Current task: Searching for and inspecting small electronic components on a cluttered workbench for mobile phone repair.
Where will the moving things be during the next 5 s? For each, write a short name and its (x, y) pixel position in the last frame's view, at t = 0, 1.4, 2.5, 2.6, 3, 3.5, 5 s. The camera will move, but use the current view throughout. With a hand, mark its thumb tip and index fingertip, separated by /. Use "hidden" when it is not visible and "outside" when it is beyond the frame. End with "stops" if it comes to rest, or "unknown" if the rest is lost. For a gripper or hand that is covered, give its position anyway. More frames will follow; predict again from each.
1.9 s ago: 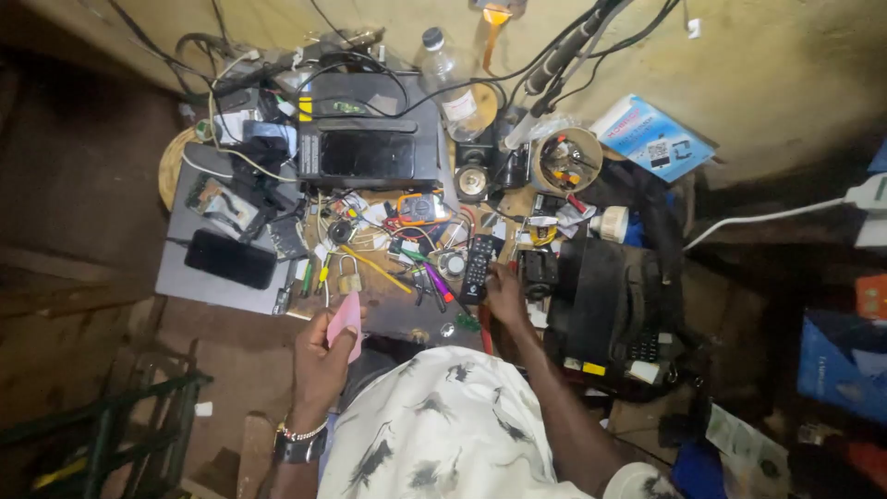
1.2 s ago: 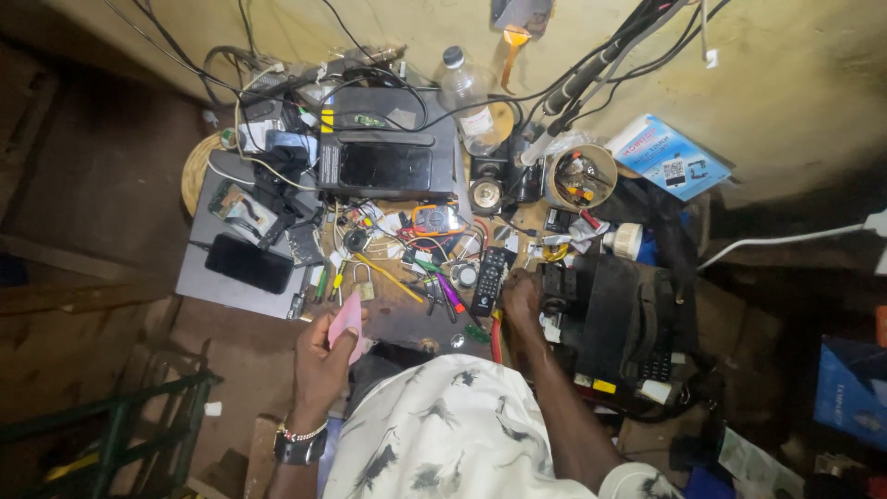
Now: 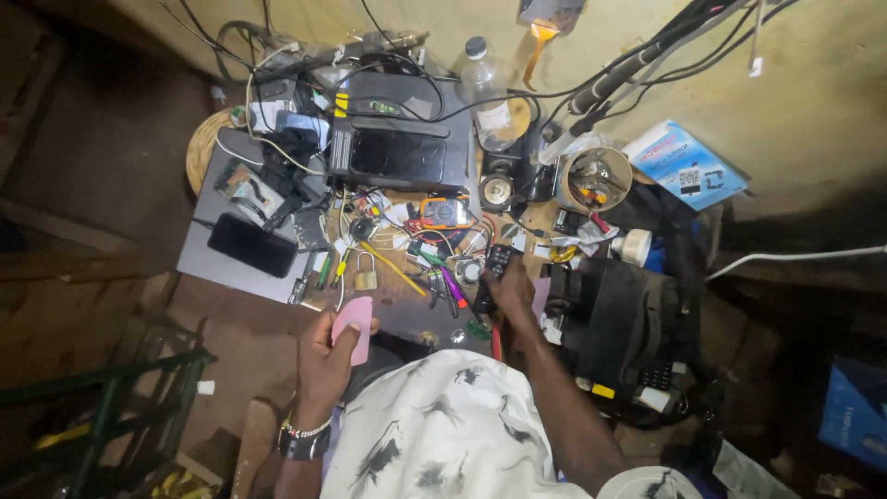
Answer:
black remote control: (492, 274) (399, 303) (407, 296) stops
pink paper sheet: (355, 327) (326, 338) (351, 308) (353, 306) (350, 308) (350, 310) (365, 371)
small red screwdriver: hidden (308, 343) (339, 321) (340, 319) (338, 321) (337, 322) hidden
left hand: (356, 326)/(360, 331) (339, 334)/(334, 327) (367, 315)/(366, 311) (368, 312)/(367, 310) (366, 317)/(362, 312) (365, 317)/(363, 316) (354, 285)/(376, 279)
right hand: (486, 269)/(508, 261) (400, 315)/(393, 299) (464, 263)/(467, 261) (460, 254)/(462, 253) (451, 238)/(456, 241) (461, 233)/(462, 229) (397, 304)/(400, 293)

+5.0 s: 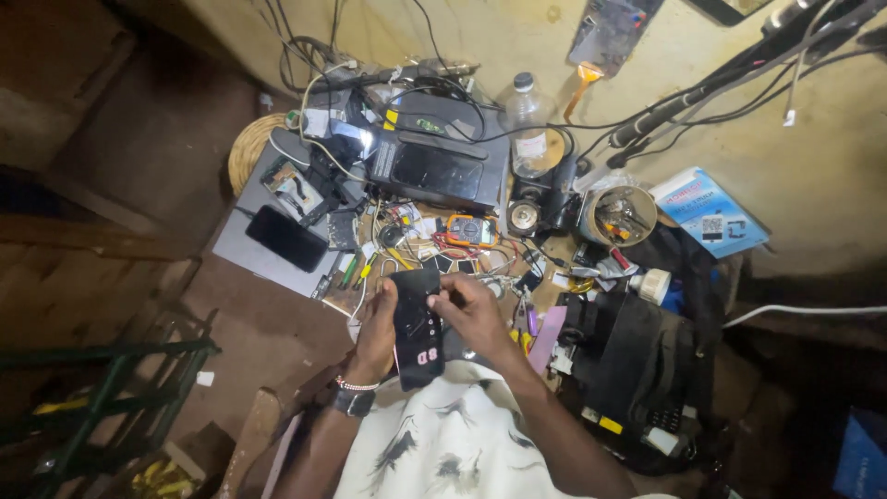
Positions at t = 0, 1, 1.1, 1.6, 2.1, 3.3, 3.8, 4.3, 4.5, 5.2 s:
pink paper sheet: (396, 358) (431, 348) (442, 348) hidden hidden hidden hidden hidden hidden hidden
black phone screen protector: (417, 328) (436, 322) (447, 327) (515, 309) hidden hidden hidden hidden hidden hidden
left hand: (401, 272)/(415, 275) (408, 304)/(408, 302) (411, 310)/(412, 304) (427, 304)/(433, 300) (420, 283)/(427, 283) (405, 312)/(412, 309) (394, 334)/(402, 334) (376, 355)/(385, 352) (366, 363)/(373, 356) (355, 367)/(365, 362)
right hand: (429, 303)/(433, 293) (471, 333)/(459, 330) (474, 331)/(467, 335) (553, 332)/(545, 317) (684, 299)/(690, 286) (554, 306)/(549, 301) (545, 323)/(540, 319) (537, 327)/(530, 322) (529, 326)/(527, 308) (522, 299)/(538, 282)

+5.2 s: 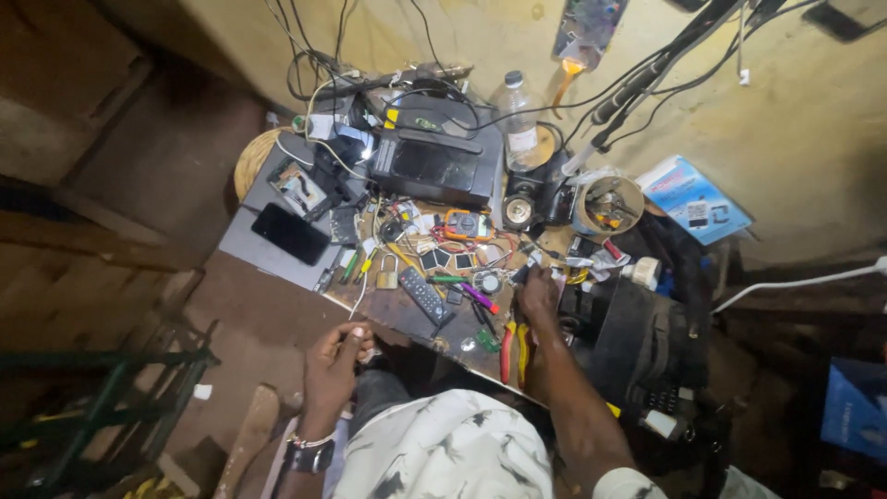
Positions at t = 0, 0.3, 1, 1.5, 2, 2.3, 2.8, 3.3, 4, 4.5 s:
small dark LCD screen: (523, 273) (524, 276) (441, 288) (418, 281) (411, 278) (408, 277) (402, 282) stops
left hand: (358, 330)/(368, 327) (362, 327)/(370, 326) (427, 293)/(426, 288) (432, 282)/(431, 281) (421, 270)/(422, 265) (416, 271)/(419, 261) (408, 273)/(411, 265) stops
right hand: (519, 285)/(534, 269) (528, 276)/(530, 272) (444, 306)/(449, 298) (452, 307)/(449, 298) (527, 275)/(534, 271) (522, 281)/(531, 276) (528, 265)/(536, 250) (529, 267)/(536, 254) (529, 267)/(525, 260) (533, 272)/(528, 264)

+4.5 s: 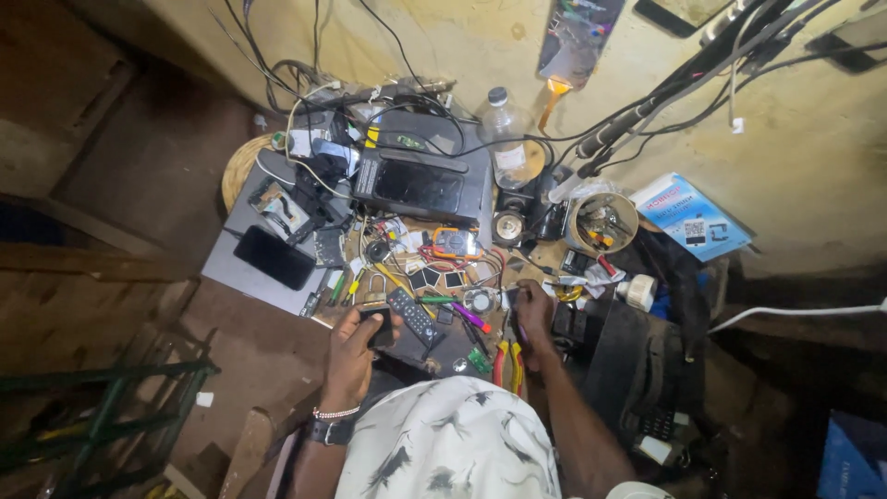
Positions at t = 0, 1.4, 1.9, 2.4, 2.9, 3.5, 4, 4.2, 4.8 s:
small dark LCD screen: (377, 327) (390, 335) (375, 344) (379, 339) (377, 346) (388, 349) (398, 349) (396, 345) (391, 345)
small LCD screen with ribbon: (514, 297) (500, 288) (380, 331) (370, 325) (370, 333) (386, 331) (386, 332) (388, 331) (393, 335)
left hand: (382, 314)/(386, 307) (395, 327)/(402, 318) (378, 331)/(389, 330) (366, 332)/(354, 316) (369, 336)/(371, 319) (389, 343)/(383, 325) (391, 342)/(386, 325) (392, 340)/(386, 327) (401, 334)/(400, 331)
right hand: (524, 294)/(518, 285) (503, 286)/(514, 279) (388, 341)/(391, 339) (412, 327)/(406, 315) (407, 322)/(403, 319) (412, 325)/(404, 320) (411, 328)/(402, 320) (408, 330)/(401, 322) (410, 346)/(403, 327)

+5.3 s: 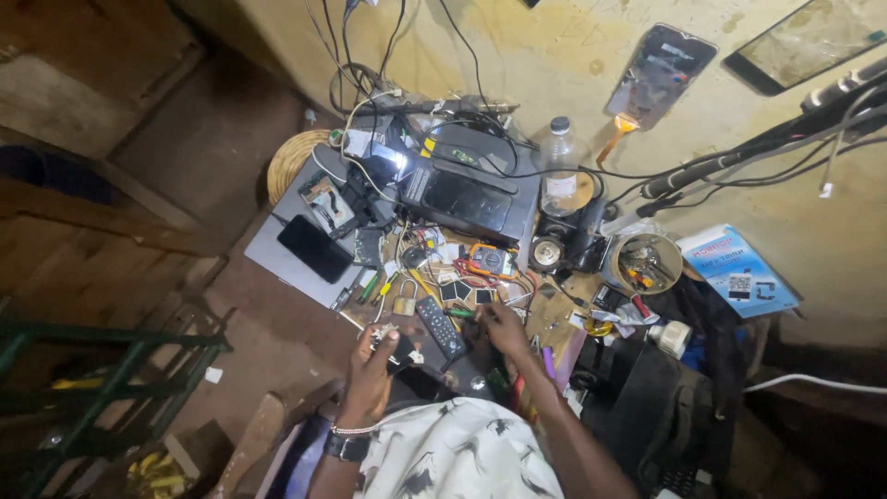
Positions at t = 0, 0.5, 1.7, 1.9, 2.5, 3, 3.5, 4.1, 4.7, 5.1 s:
orange multimeter: (489, 259) (493, 258) (520, 289) (513, 293) stops
small dark LCD screen: (392, 347) (386, 358) (363, 371) (343, 385) (327, 368) (335, 361) (331, 369) (344, 363) (361, 366) hidden
small LCD screen with ribbon: (384, 335) (377, 344) (351, 356) (332, 371) (315, 355) (323, 347) (320, 355) (335, 350) (352, 353) hidden
small white-backed LCD screen: hidden hidden hidden hidden hidden hidden (437, 254) (462, 267) (404, 327) (358, 369)
left hand: (397, 331)/(396, 328) (383, 339)/(377, 328) (362, 352)/(360, 359) (340, 367)/(342, 370) (322, 348)/(323, 346) (331, 341)/(330, 353) (329, 348)/(332, 352) (347, 347)/(357, 335) (349, 341)/(369, 343) (337, 353)/(361, 344)
right hand: (482, 311)/(477, 311) (496, 276)/(468, 248) (461, 265)/(468, 272) (454, 253)/(463, 254) (445, 261)/(461, 249) (435, 262)/(457, 246) (433, 263)/(453, 245) (459, 266)/(465, 261) (405, 322)/(403, 316) (356, 372)/(355, 351)

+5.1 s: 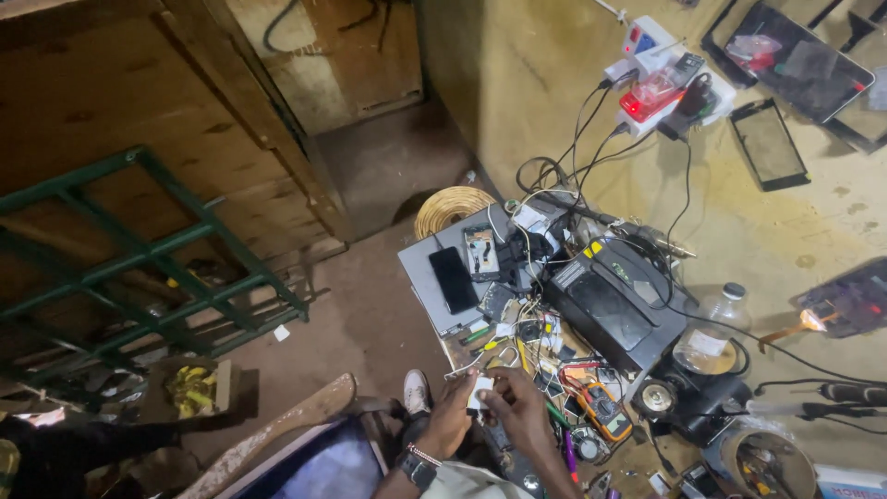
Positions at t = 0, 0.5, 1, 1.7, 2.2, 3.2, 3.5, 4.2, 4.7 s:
small white-backed LCD screen: (481, 392) (473, 410) (453, 433) (439, 404) (448, 386) (462, 377) (459, 368) (482, 365) (479, 380)
small white-backed LCD screen: hidden hidden hidden hidden hidden (554, 338) (552, 337) (534, 351) (491, 369)
red multimeter probe: (579, 365) (579, 365) (579, 365) (572, 370) (578, 368) hidden hidden (580, 345) (580, 345)
left hand: (473, 369)/(488, 373) (480, 394)/(474, 381) (467, 404)/(473, 402) (438, 382)/(458, 390) (451, 366)/(466, 368) (474, 352)/(477, 363) (470, 345)/(474, 355) (459, 329)/(496, 350) (495, 350)/(493, 351)
right hand: (481, 394)/(485, 376) (484, 405)/(476, 382) (459, 421)/(461, 408) (547, 376)/(543, 379) (554, 370)/(554, 376) (559, 335)/(564, 345) (543, 347)/(556, 337) (544, 361)/(539, 352) (488, 375)/(493, 365)

